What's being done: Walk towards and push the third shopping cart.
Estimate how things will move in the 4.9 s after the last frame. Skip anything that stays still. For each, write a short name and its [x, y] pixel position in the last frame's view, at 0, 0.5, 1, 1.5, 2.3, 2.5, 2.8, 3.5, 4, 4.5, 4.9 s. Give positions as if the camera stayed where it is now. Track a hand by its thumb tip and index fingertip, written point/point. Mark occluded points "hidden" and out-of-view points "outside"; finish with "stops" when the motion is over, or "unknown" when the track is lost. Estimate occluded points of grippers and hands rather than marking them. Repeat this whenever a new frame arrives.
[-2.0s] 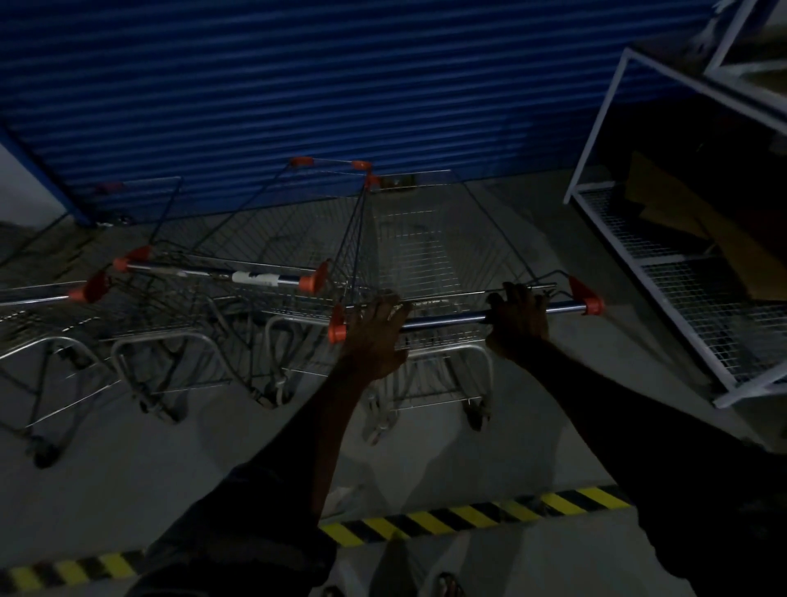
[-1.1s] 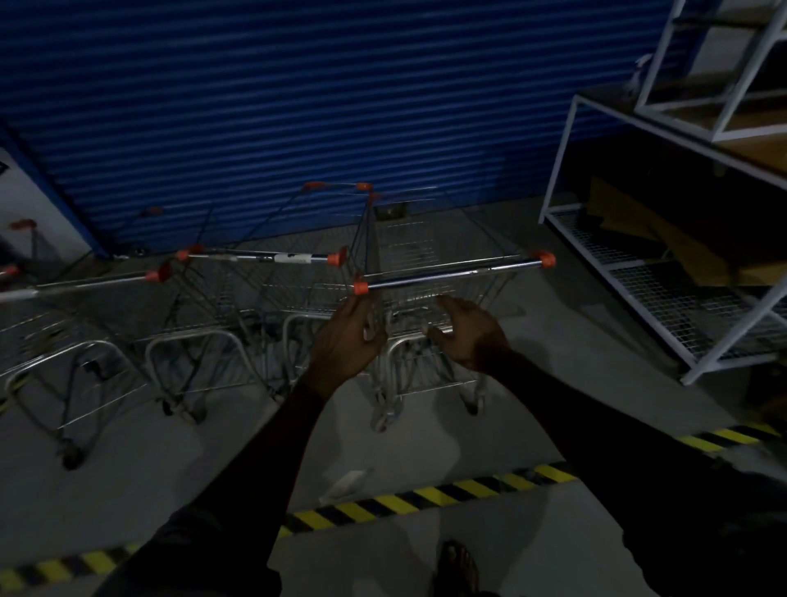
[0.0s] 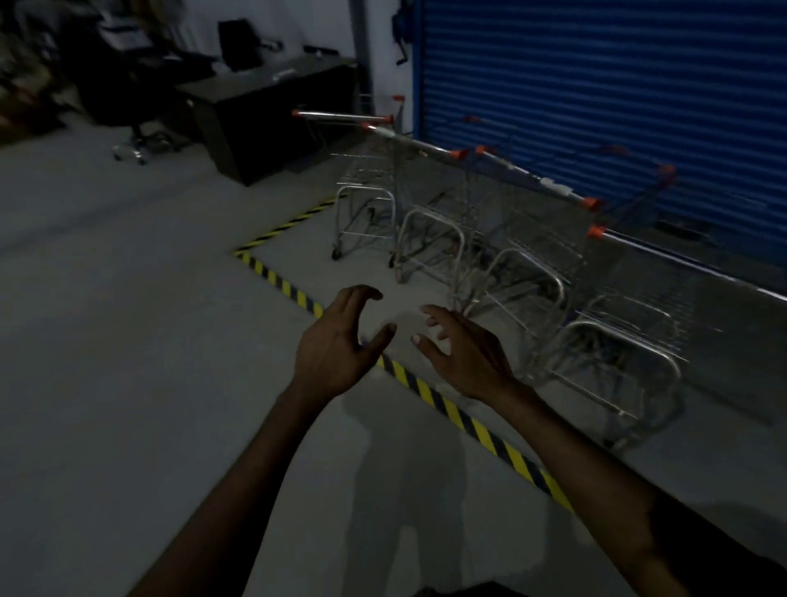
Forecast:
left hand: [394, 323]/[380, 297] [56, 451]/[34, 411] outside outside unknown
right hand: [417, 337]/[423, 305] [126, 425]/[148, 384] outside outside unknown

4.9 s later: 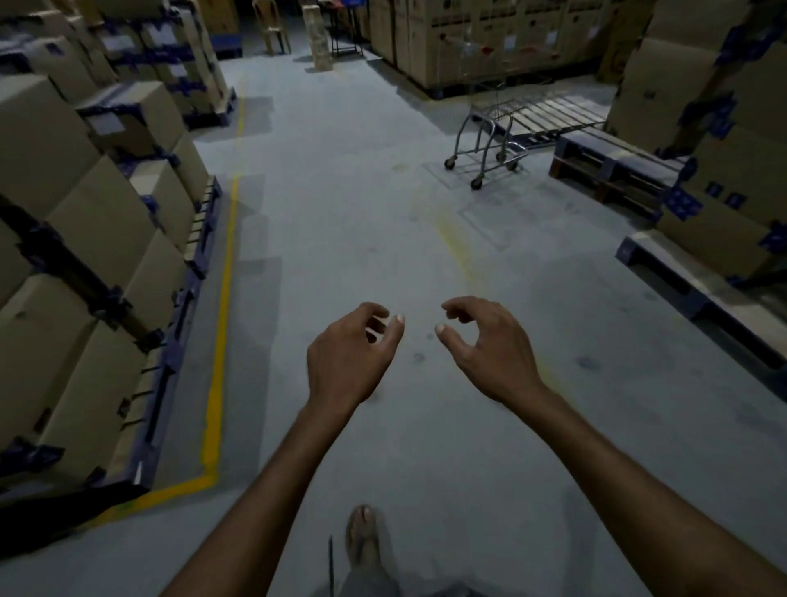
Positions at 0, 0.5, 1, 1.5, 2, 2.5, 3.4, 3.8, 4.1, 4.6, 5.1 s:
wire shopping cart with orange corners: [494, 98] [494, 98] [494, 98] [494, 98] [494, 98] [494, 98] [494, 98] [494, 98] [494, 98] [494, 98] [512, 93]
left hand: [398, 309]/[387, 314] [367, 188]/[361, 184] [400, 134]/[397, 124] [405, 81]/[404, 73] [408, 43]/[410, 36] [437, 41]/[438, 30] [441, 29]/[442, 16] [448, 25]/[450, 12] [453, 30]/[458, 16] [454, 38]/[465, 24] [456, 52]/[467, 38]
right hand: [437, 321]/[442, 306] [396, 192]/[403, 191] [418, 136]/[425, 128] [417, 82]/[421, 77] [419, 41]/[421, 38] [447, 44]/[451, 36] [447, 34]/[453, 21] [450, 27]/[462, 16] [456, 32]/[468, 20] [457, 39]/[473, 27] [458, 55]/[472, 43]

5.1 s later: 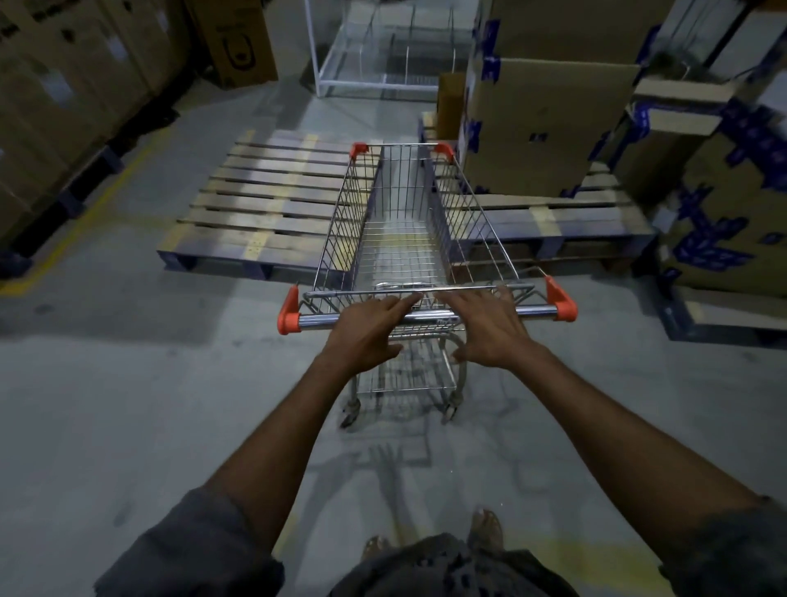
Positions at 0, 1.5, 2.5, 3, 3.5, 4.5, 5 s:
wire shopping cart with orange corners: [408, 252] [437, 280] [563, 352] [621, 401] [727, 498] outside outside
left hand: [402, 347]/[414, 288] [443, 386]/[440, 370] [527, 494]/[521, 472] [563, 543]/[553, 514] outside outside outside
right hand: [446, 362]/[439, 290] [521, 403]/[516, 394] [579, 539]/[592, 520] outside outside outside outside

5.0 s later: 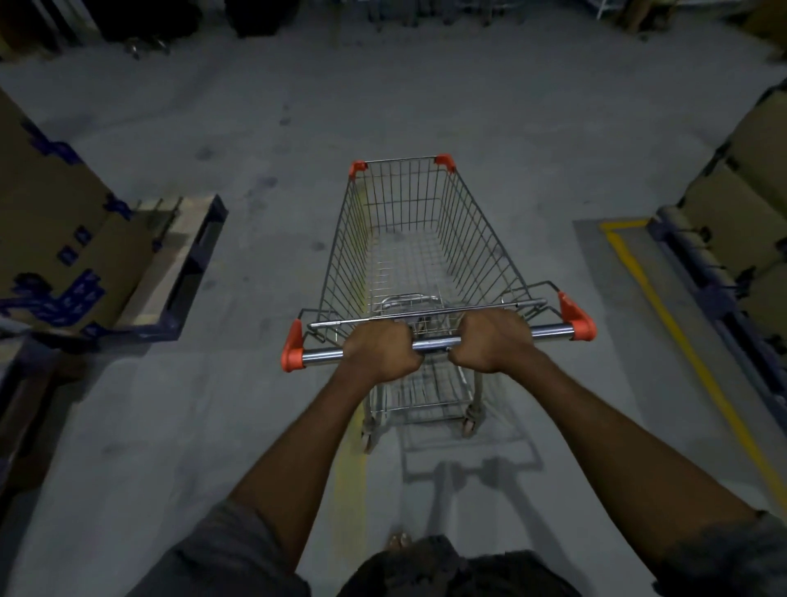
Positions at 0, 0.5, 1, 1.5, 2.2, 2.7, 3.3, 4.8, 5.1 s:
wire shopping cart with orange corners: [412, 265] [446, 207] [486, 165] [500, 133] [503, 74] [512, 50] [519, 21] outside outside
left hand: [415, 350]/[399, 343] [439, 278]/[425, 271] [479, 231]/[463, 230] [495, 190]/[480, 191] [502, 123]/[494, 120] [512, 89]/[506, 87] [515, 56]/[511, 46] outside outside
right hand: [453, 351]/[467, 342] [475, 276]/[489, 274] [509, 226]/[523, 225] [522, 185]/[531, 187] [518, 118]/[526, 115] [524, 84]/[528, 86] [526, 52]/[527, 44] outside outside

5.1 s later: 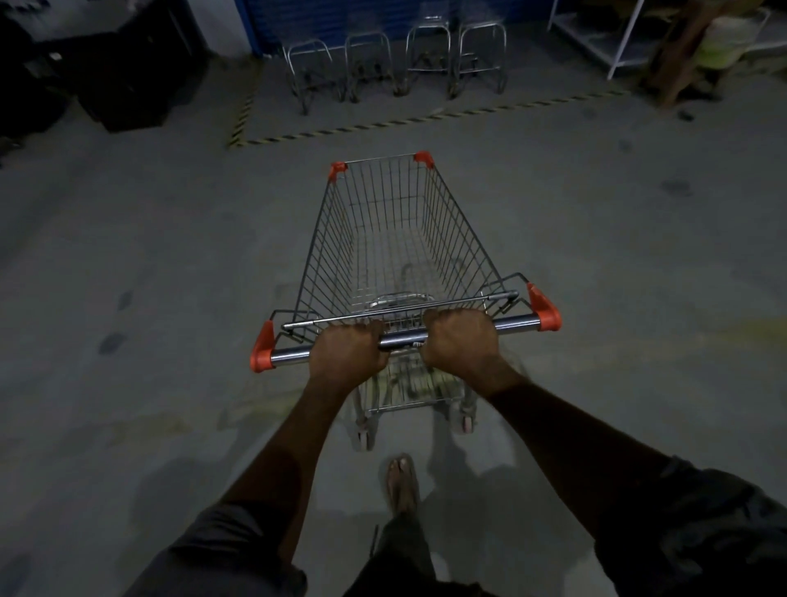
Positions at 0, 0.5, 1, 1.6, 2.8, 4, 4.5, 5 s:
wire shopping cart with orange corners: [393, 261] [397, 158] [416, 107] [430, 59] [380, 18] [300, 2] outside outside
left hand: [379, 347]/[367, 337] [383, 227]/[374, 219] [409, 164]/[400, 157] [428, 102]/[419, 100] [399, 43]/[385, 42] [317, 21]/[306, 22] [290, 13]/[282, 14] [263, 8]/[257, 7]
right hand: [431, 336]/[439, 326] [414, 219]/[426, 211] [434, 158]/[443, 151] [443, 98]/[448, 100] [410, 39]/[413, 45] [325, 18]/[329, 26] [299, 11]/[301, 14] [272, 7]/[275, 10]

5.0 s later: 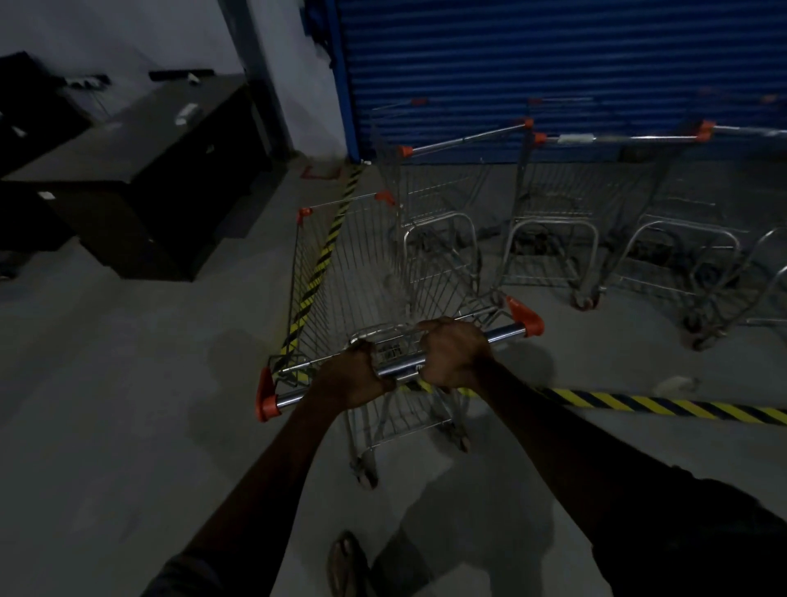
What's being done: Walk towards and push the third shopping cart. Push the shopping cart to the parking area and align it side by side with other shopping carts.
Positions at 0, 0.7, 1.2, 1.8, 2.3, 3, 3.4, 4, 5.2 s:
wire shopping cart with orange corners: [371, 295] [309, 217] [300, 181] [299, 150] [308, 137] [329, 129] [338, 126] [344, 125] [371, 116]
wire shopping cart with orange corners: [445, 187] [445, 187] [445, 187] [445, 187] [445, 187] [445, 187] [445, 187] [445, 187] [445, 154]
left hand: [395, 381]/[373, 344] [317, 279]/[308, 259] [287, 220]/[287, 209] [283, 183]/[287, 170] [292, 169]/[296, 157] [336, 161]/[340, 148] [361, 154]/[363, 150] [378, 132]/[375, 124] [465, 130]/[458, 131]
right hand: [425, 371]/[428, 356] [338, 277]/[348, 265] [313, 223]/[321, 222] [301, 186]/[316, 183] [316, 170]/[329, 167] [341, 164]/[346, 149] [373, 154]/[371, 143] [397, 138]/[405, 139] [526, 130]/[509, 113]

